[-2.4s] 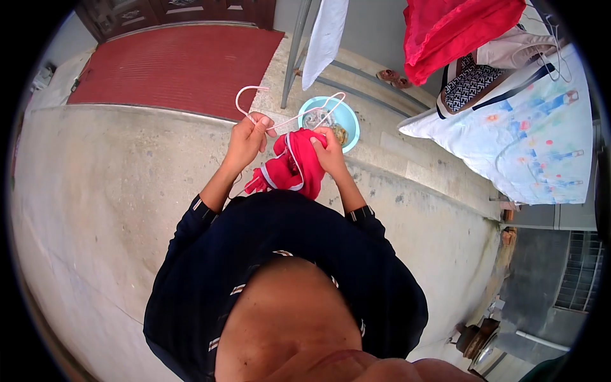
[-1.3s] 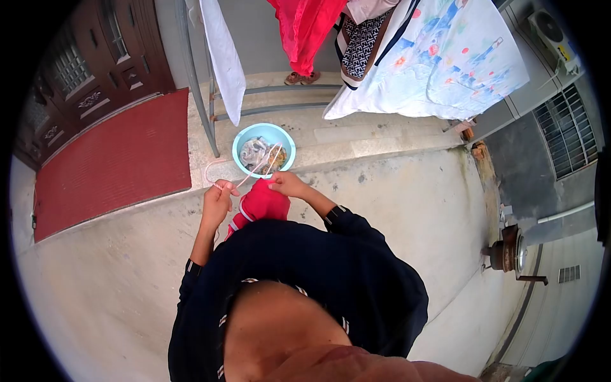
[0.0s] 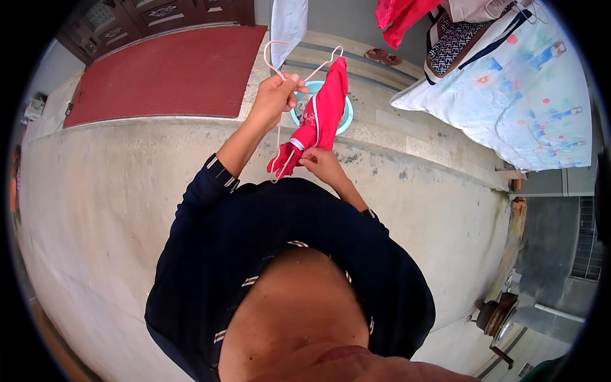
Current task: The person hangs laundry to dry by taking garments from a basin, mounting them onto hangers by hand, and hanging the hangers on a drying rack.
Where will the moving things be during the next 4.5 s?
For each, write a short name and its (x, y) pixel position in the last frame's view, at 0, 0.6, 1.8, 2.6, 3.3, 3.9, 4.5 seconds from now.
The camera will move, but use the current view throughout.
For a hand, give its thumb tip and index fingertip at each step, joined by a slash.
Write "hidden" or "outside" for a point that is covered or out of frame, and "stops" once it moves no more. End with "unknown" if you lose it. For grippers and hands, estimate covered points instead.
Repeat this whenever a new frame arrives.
red top with white trim: (318, 119) (316, 141) (321, 124) (312, 136) (293, 143) (288, 140) (281, 134)
pale pink hanger: (294, 91) (287, 102) (313, 87) (311, 95) (301, 97) (281, 99) (284, 87)
left hand: (294, 78)/(301, 84) (291, 83)/(294, 90) (313, 75)/(318, 82) (312, 84)/(315, 91) (301, 94)/(306, 102) (280, 89)/(282, 95) (275, 100)/(283, 93)
right hand: (301, 164)/(305, 160) (311, 137)/(308, 134) (313, 127)/(323, 122) (265, 182)/(258, 173) (297, 111)/(291, 103) (343, 100)/(345, 103) (371, 88)/(369, 92)

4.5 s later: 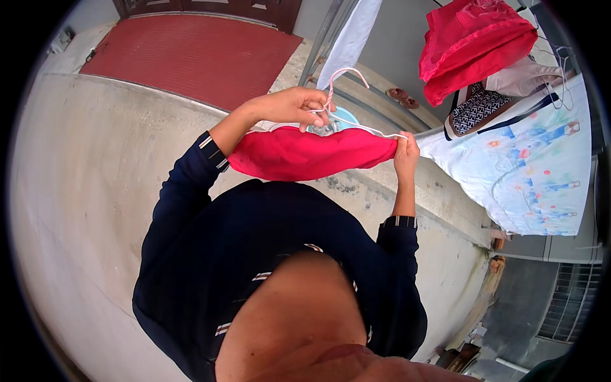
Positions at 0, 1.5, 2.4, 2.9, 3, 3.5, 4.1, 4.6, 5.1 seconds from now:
red top with white trim: (310, 155) (312, 161) (321, 148) (310, 164) (308, 154) (329, 112) (423, 34) outside (459, 14)
pale pink hanger: (327, 111) (345, 124) (358, 119) (344, 106) (345, 98) (386, 55) outside hidden hidden
left hand: (322, 123)/(330, 118) (262, 111)/(269, 114) (267, 101)/(274, 102) (276, 112)/(275, 112) (278, 97)/(278, 100) (321, 75)/(325, 71) outside unknown
right hand: (401, 133)/(397, 136) (384, 168)/(379, 162) (416, 161)/(415, 161) (392, 158)/(390, 158) (389, 149)/(388, 149) (405, 136)/(403, 135) (415, 153)/(412, 153) (397, 173)/(396, 172) (393, 168)/(390, 169)

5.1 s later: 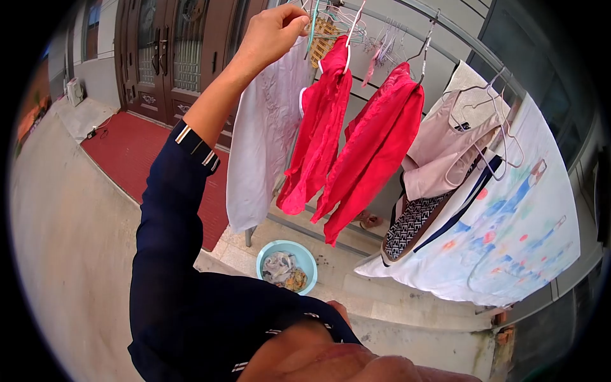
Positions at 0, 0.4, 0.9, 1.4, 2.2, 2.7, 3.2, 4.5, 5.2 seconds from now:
teal wire hanger: hidden hidden hidden (313, 31) (164, 170) (193, 302) (209, 336) (233, 339) (244, 305)
white dotted patchwork blouse: (279, 266) (279, 266) (279, 266) (279, 266) (279, 266) (279, 266) (279, 266) (269, 267) (333, 337)
left hand: (307, 16)/(307, 16) (302, 41)/(299, 36) (334, 48)/(339, 35) (304, 33)/(309, 28) (210, 206)/(190, 182) (191, 299)/(194, 300) (209, 340)/(210, 338) (234, 349)/(234, 346) (253, 320)/(250, 308)
right hand: (325, 307)/(325, 308) (320, 310)/(318, 308) (319, 313)/(318, 312) (323, 316)/(321, 316) (336, 329)/(334, 329) (318, 316)/(317, 314) (297, 316)/(297, 315) (279, 268)/(280, 270) (347, 311)/(314, 299)

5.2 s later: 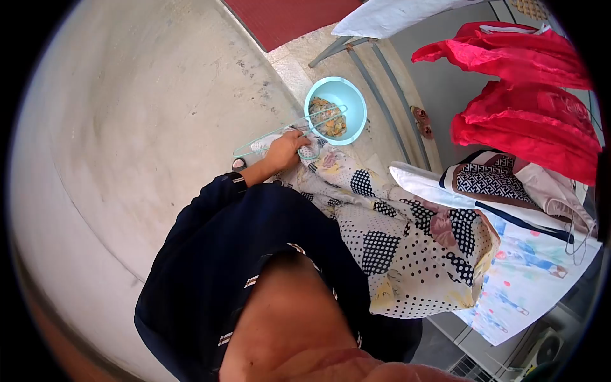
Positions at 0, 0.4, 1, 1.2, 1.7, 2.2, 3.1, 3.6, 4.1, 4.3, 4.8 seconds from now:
teal wire hanger: (301, 129) (270, 96) (280, 172) (297, 189) (329, 211) (317, 233) (303, 106) (278, 100) (280, 63) (270, 51) (282, 104)
white dotted patchwork blouse: (391, 234) (331, 156) (286, 159) (301, 187) (311, 199) (316, 197) (322, 178) (315, 174) (301, 149) (312, 129) (221, 112)
left hand: (300, 151)/(305, 137) (256, 104)/(263, 102) (312, 157)/(321, 153) (322, 181)/(332, 175) (333, 212)/(344, 204) (284, 244)/(310, 242) (284, 143)/(293, 125) (277, 107)/(276, 104) (284, 66)/(280, 71) (279, 56)/(277, 60) (279, 117)/(273, 116)
right hand: (462, 239)/(459, 210) (441, 214)/(440, 206) (303, 192)/(298, 180) (330, 205)/(325, 190) (336, 232)/(326, 222) (360, 186)/(354, 174) (366, 198)/(365, 177) (369, 229)/(379, 203) (352, 185)/(353, 176) (363, 193)/(366, 186) (264, 126)/(270, 116)

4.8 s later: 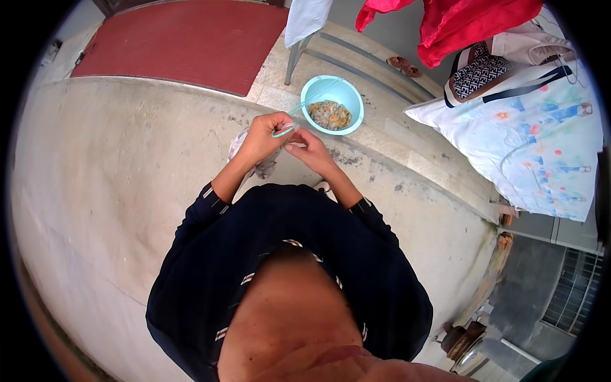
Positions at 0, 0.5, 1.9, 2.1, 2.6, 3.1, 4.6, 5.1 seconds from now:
teal wire hanger: (291, 119) (266, 121) (227, 123) (222, 112) (234, 125) (282, 126) (436, 87) (508, 75)
white dotted patchwork blouse: (250, 155) (283, 150) (297, 161) (300, 159) (322, 158) (325, 153) (340, 122) (364, 95)
left hand: (296, 129)/(291, 131) (269, 132)/(267, 134) (231, 142)/(236, 131) (233, 138)/(234, 124) (223, 125)/(224, 124) (265, 130)/(264, 131) (360, 99)/(353, 92) (476, 71)/(466, 65)
right hand: (289, 144)/(288, 135) (296, 130)/(291, 128) (310, 146)/(313, 144) (311, 135)/(317, 137) (321, 134)/(320, 136) (334, 121)/(330, 121) (461, 129)/(460, 128) (491, 133)/(496, 125)

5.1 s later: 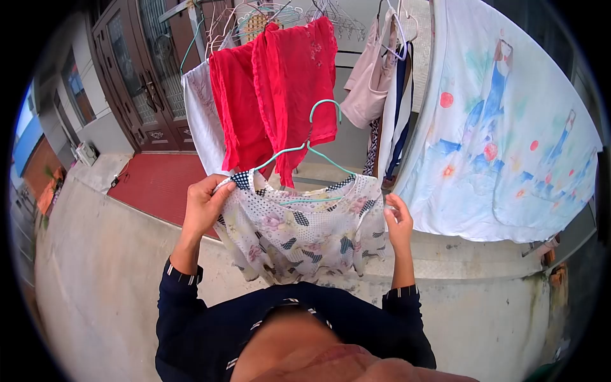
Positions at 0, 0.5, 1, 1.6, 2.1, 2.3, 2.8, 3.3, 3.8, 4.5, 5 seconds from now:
teal wire hanger: (306, 149) (337, 21) outside hidden hidden hidden hidden hidden hidden hidden (240, 16)
white dotted patchwork blouse: (301, 229) (273, 140) (315, 99) (326, 175) stops
yellow floral garment: (313, 252) (313, 252) (313, 252) (313, 252) (313, 252) (313, 252) (313, 252) (298, 248) (271, 226) (234, 290) (208, 290)
left hand: (232, 185)/(232, 185) (247, 34)/(258, 27) (312, 4)/outside (300, 93)/(300, 61) (222, 284)/(221, 280) (237, 337)/(236, 335) (273, 330)/(273, 330) (271, 318)/(271, 318) (255, 281)/(246, 271) (212, 270)/(216, 272) (196, 291)/(206, 273)
right hand: (386, 210)/(392, 197) (400, 272)/(398, 270) (385, 291)/(385, 289) (374, 302)/(374, 301) (319, 295)/(319, 294) (301, 288)/(301, 288) (294, 261)/(299, 258) (306, 237)/(307, 237) (281, 222)/(255, 221) (271, 277)/(274, 275) (220, 278)/(220, 273)

